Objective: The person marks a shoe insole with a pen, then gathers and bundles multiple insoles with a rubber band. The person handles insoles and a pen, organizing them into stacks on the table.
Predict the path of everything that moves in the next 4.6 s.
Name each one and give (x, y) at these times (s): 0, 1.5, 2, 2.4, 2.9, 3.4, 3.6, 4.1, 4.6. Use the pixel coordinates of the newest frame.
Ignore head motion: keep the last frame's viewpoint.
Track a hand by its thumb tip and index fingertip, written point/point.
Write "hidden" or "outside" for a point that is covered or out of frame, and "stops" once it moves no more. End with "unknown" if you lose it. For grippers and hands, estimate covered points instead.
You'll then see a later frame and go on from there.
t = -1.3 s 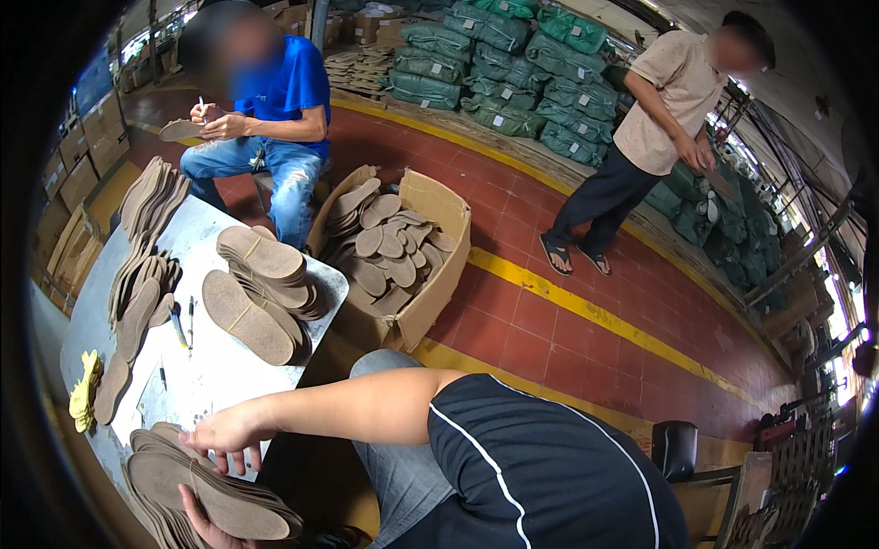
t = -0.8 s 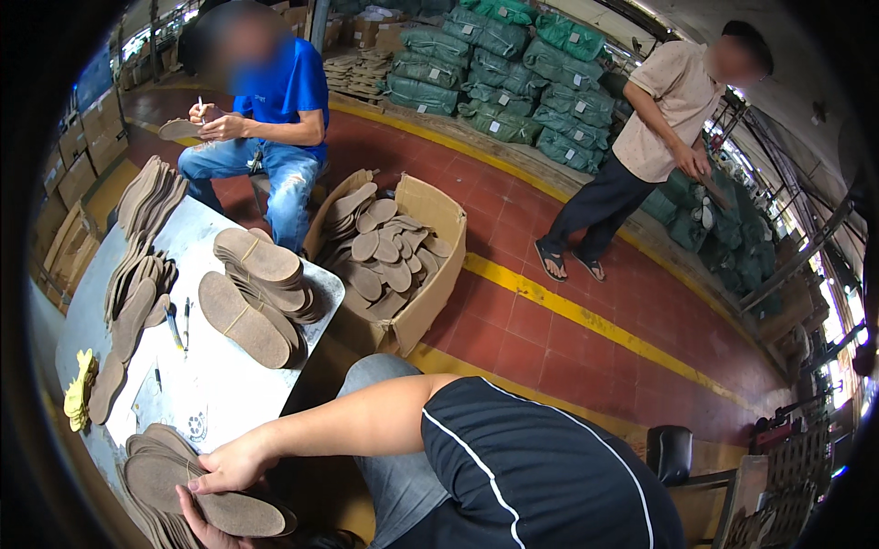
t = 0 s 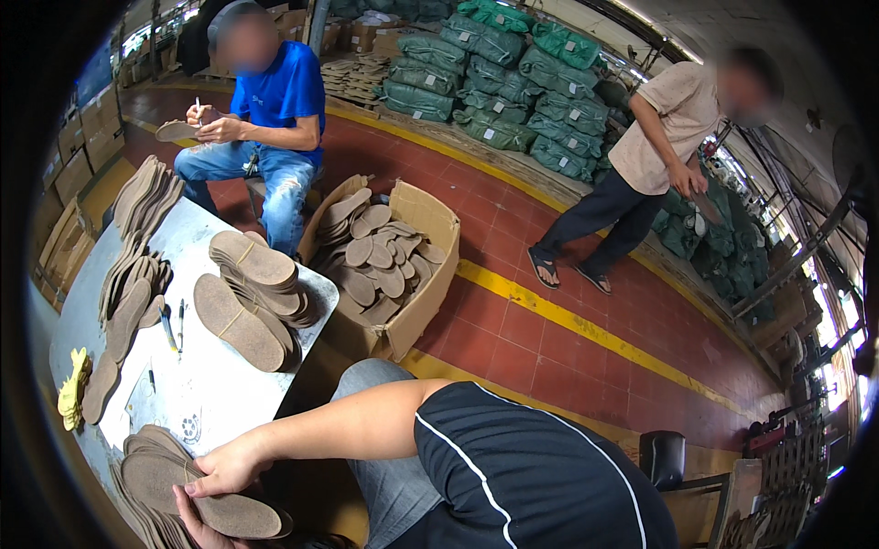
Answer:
left hand: (169, 488)/(183, 469) (172, 487)/(186, 476) (174, 487)/(188, 476) (175, 485)/(187, 476) (175, 482)/(184, 472) (175, 482)/(182, 472) (176, 485)/(188, 475) (197, 489)/(206, 476) (190, 478)/(188, 463)
right hand: (189, 491)/(205, 477) (192, 493)/(210, 477) (193, 492)/(208, 480) (194, 491)/(200, 478) (193, 493)/(211, 479) (192, 491)/(209, 481) (190, 491)/(206, 477) (193, 481)/(204, 453) (201, 470)/(200, 457)

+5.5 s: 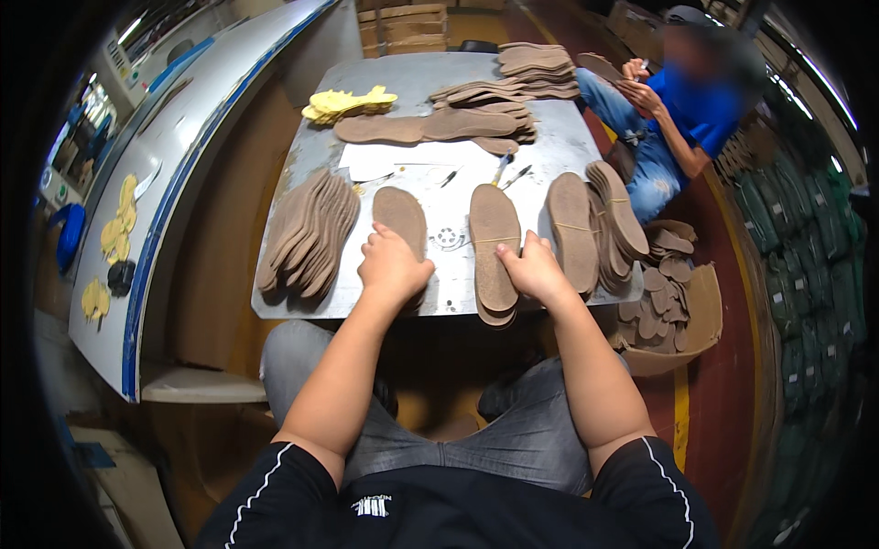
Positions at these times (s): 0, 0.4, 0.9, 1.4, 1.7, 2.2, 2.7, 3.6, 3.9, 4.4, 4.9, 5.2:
stack of brown insoles: (400, 231) (380, 235) (377, 252) (432, 220) (427, 248) (388, 247) (398, 253) (410, 251) (436, 264) (457, 310) (447, 278) (459, 293)
thin banded bundle of brown insoles: (573, 231) (573, 231) (573, 231) (573, 231) (573, 231) (569, 218) (580, 205) (445, 253) (456, 272) hidden hidden hidden
left hand: (425, 264)/(373, 232) (396, 249)/(359, 205) (388, 246)/(349, 216) (443, 230)/(409, 208) (405, 221)/(430, 228) (384, 223)/(420, 233) (409, 231)/(431, 245) (432, 269)/(453, 250) (441, 295)/(459, 266) (423, 344)/(468, 312) (448, 306)/(463, 276) (456, 296)/(487, 289)
right hand: (497, 248)/(516, 240) (495, 220)/(511, 214) (548, 217)/(556, 211) (421, 279)/(443, 240) (436, 264)/(418, 253) (557, 222)/(582, 204) (571, 233)/(590, 198) (455, 270)/(452, 258) (473, 238)/(475, 237) (573, 190)/(571, 193) (528, 218)/(527, 219) (511, 226)/(511, 226)

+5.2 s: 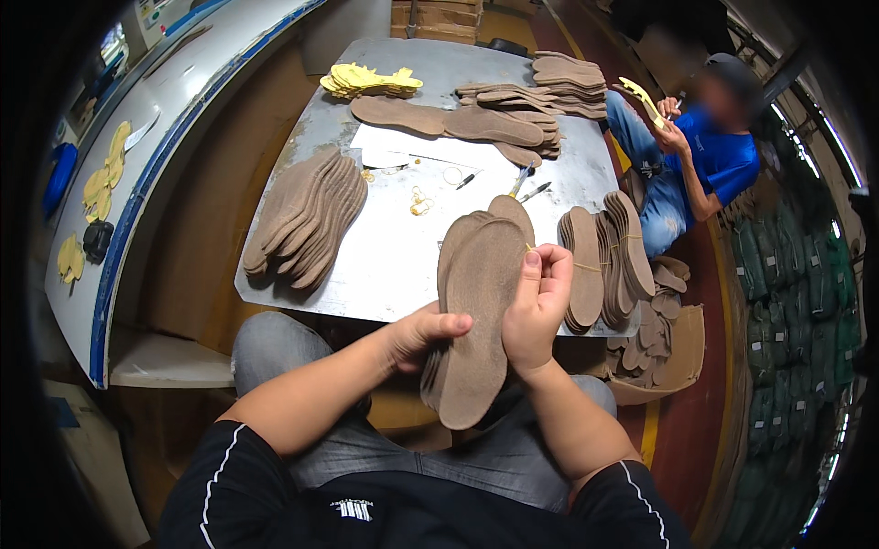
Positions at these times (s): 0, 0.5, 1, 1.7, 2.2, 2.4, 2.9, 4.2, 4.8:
rubber-banded bundle of brown insoles: (514, 218) (514, 218) (514, 218) (514, 218) (514, 218) (514, 218) (514, 218) (481, 271) (474, 267)
stack of brown insoles: (474, 316) (466, 306) (470, 289) (440, 252) (450, 301) (451, 302) (393, 240) (431, 266) (419, 255)
left hand: (469, 317)/(494, 308) (458, 306)/(479, 290) (483, 329)/(474, 270) (438, 279)/(423, 239) (416, 322)/(441, 282) (411, 317)/(438, 282) (376, 219)/(399, 211) (434, 247)/(434, 239) (418, 259)/(405, 251)
right hand: (534, 250)/(533, 250) (542, 259)/(543, 257) (472, 288)/(475, 289) (426, 370)/(410, 331) (537, 231)/(529, 230) (506, 247)/(502, 256) (511, 251)/(503, 252) (485, 266)/(477, 255) (467, 272)/(471, 272)

